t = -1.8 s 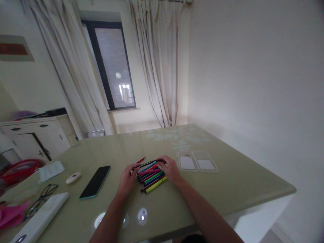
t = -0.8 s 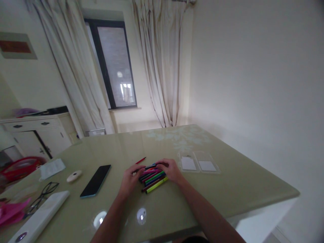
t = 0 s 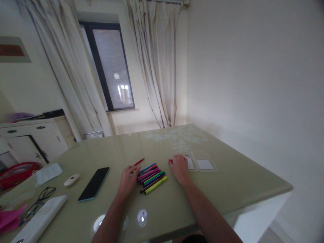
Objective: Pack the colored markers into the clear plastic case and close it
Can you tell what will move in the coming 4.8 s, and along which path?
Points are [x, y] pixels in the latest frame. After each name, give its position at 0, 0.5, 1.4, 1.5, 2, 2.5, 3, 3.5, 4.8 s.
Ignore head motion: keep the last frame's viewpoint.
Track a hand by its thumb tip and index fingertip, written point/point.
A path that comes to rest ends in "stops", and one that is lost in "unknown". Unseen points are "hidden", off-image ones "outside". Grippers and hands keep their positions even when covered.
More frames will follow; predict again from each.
bunch of colored markers: [151, 178] [151, 178] [151, 178] [151, 178] [151, 178] [151, 178] [153, 175] [154, 167] [153, 165]
red marker: [138, 163] [139, 164] [147, 165] [148, 165] [149, 166] [146, 167] hidden hidden hidden
red marker cap: [171, 161] [160, 162] [159, 161] [159, 162] [154, 165] [152, 164] hidden hidden hidden
left hand: [139, 168]/[140, 169] [134, 167]/[134, 168] [140, 168]/[140, 168] [140, 168]/[140, 168] [143, 169]/[143, 167] [139, 168]/[140, 167] [150, 175]/[147, 164] [151, 175]/[151, 169] [159, 166]/[157, 163]
right hand: [171, 160]/[171, 161] [160, 163]/[158, 163] [158, 162]/[157, 162] [157, 162]/[156, 162] [155, 164]/[154, 165] [163, 158]/[160, 157] [159, 160]/[156, 160] [161, 157]/[159, 158] [152, 169]/[152, 152]

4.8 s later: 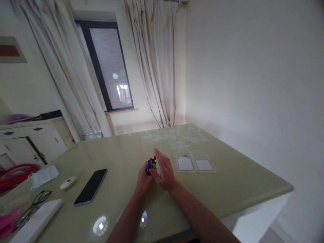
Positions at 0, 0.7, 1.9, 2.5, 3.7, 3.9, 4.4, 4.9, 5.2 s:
clear plastic marker case: [195, 162] [195, 162] [171, 167] [172, 169] [172, 169] [172, 168] [177, 168] stops
bunch of colored markers: [151, 166] [143, 166] [135, 169] stops
bright green marker: hidden hidden [149, 171] [156, 160] [159, 159] [167, 159] [162, 168] stops
left hand: [157, 167]/[155, 164] [142, 171]/[142, 166] [149, 170]/[148, 169] [153, 166]/[153, 164] [155, 168]/[154, 163] [158, 171]/[156, 167] [165, 180]/[160, 169] [164, 180]/[163, 174] [158, 172]/[158, 170]
right hand: [149, 171]/[150, 153] [168, 153]/[171, 145] [168, 160]/[169, 163] [162, 154]/[160, 153] [162, 154]/[160, 152] [166, 152]/[164, 151] [161, 162]/[160, 158] [162, 166]/[162, 167] [163, 168]/[162, 170]

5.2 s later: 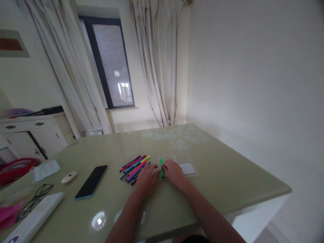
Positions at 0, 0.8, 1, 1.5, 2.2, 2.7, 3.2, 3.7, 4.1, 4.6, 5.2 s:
clear plastic marker case: [178, 167] [178, 167] [178, 167] [178, 167] [178, 166] [176, 164] [169, 152] [168, 150] [167, 149] stops
bunch of colored markers: [135, 169] [135, 169] [135, 169] [135, 169] [135, 169] [135, 169] [135, 169] [137, 164] [140, 155] stops
bright green marker: [162, 169] [156, 152] stops
brown marker: hidden [151, 165] [156, 172] [165, 159] [163, 163] [160, 159] [157, 146] stops
dark green marker: hidden hidden hidden hidden [139, 163] [139, 163] [139, 163] [145, 158] [148, 149] [149, 149] [154, 142]
left hand: [158, 170]/[158, 168] [152, 163]/[152, 165] [153, 161]/[154, 161] [156, 164]/[156, 162] [162, 175]/[165, 173] [161, 180]/[165, 172] [157, 164]/[160, 160] [149, 165]/[140, 156] [150, 156]/[143, 148] [150, 157]/[150, 156] [155, 154]/[157, 151]
right hand: [163, 167]/[162, 169] [162, 165]/[159, 163] [159, 165]/[156, 165] [165, 162]/[165, 161] [167, 168]/[163, 169] [165, 169]/[163, 171] [160, 158]/[158, 157] [159, 155]/[157, 155] [159, 156]/[156, 154] [158, 157]/[156, 153] [158, 150]/[156, 151]

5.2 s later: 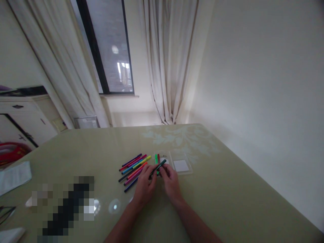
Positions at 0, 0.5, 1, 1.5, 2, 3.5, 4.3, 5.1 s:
dark green marker: [158, 167] [162, 165] [167, 163] [164, 165] stops
dark blue marker: [131, 185] [131, 185] [131, 185] [131, 185] [131, 185] [150, 172] [154, 178] [153, 174]
left hand: [156, 171]/[159, 166] [158, 171]/[158, 168] [160, 176]/[160, 166] [161, 181]/[165, 179] [161, 181]/[165, 176] [148, 175]/[150, 173] [148, 164]/[149, 161] [149, 164]/[149, 164]
right hand: [160, 167]/[157, 167] [164, 165]/[162, 164] [167, 163]/[166, 160] [167, 166]/[164, 162] [166, 166]/[163, 164] [166, 170]/[162, 165] [154, 176]/[154, 174] [155, 178]/[155, 175]

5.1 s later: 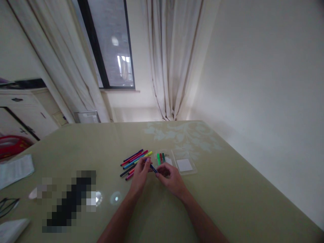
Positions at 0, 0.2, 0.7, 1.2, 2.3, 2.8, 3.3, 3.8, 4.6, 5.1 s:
dark blue marker: [154, 169] [165, 159] [167, 162] stops
magenta marker: [130, 177] [130, 177] [130, 177] [130, 177] [157, 179] [162, 183] [161, 162] [175, 161] [169, 163] [170, 162]
orange marker: [139, 167] [139, 167] [139, 167] [139, 167] [139, 167] [139, 167] [139, 167] [139, 167] [139, 167] [143, 162]
left hand: [150, 160]/[151, 159] [162, 174]/[163, 163] [164, 178]/[169, 170] [161, 178]/[168, 171] [152, 164]/[154, 162] [158, 177]/[157, 166] [158, 165]/[156, 159] [166, 176]/[169, 166] [162, 180]/[172, 173] [143, 166]/[146, 162]
right hand: [157, 173]/[157, 171] [166, 163]/[166, 162] [169, 167]/[166, 167] [168, 166]/[165, 170] [156, 175]/[152, 171] [165, 169]/[160, 167] [160, 167]/[157, 166] [174, 157]/[171, 157] [171, 164]/[168, 164] [171, 162]/[169, 161]

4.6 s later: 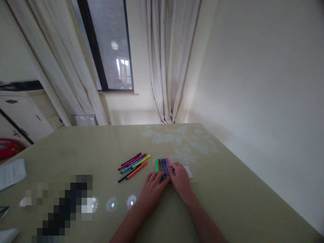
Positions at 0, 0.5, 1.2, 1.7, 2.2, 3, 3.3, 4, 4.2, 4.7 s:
clear plastic marker case: [175, 170] [175, 171] [175, 171] [175, 170] [174, 171] [169, 173] stops
orange marker: [137, 171] [142, 166] [155, 172] [172, 167] [171, 167] [165, 165] stops
black marker: [129, 174] [129, 174] [129, 174] [129, 174] [129, 174] [147, 170] [158, 171] [162, 166] [169, 165] [168, 170]
left hand: [160, 184]/[171, 177] [142, 170]/[144, 166] [155, 167]/[153, 167] [165, 185]/[172, 175] [169, 191]/[175, 179] [147, 164]/[147, 159] [155, 167]/[156, 164] [160, 174]/[162, 168] [166, 185]/[168, 172] [163, 186]/[173, 178]
right hand: [170, 168]/[167, 168] [170, 166]/[167, 165] [155, 175]/[156, 169] [172, 167]/[171, 164] [172, 169]/[171, 170] [166, 171]/[163, 171] [158, 172]/[156, 171] [163, 168]/[162, 165] [169, 165]/[168, 163] [171, 171]/[169, 168]

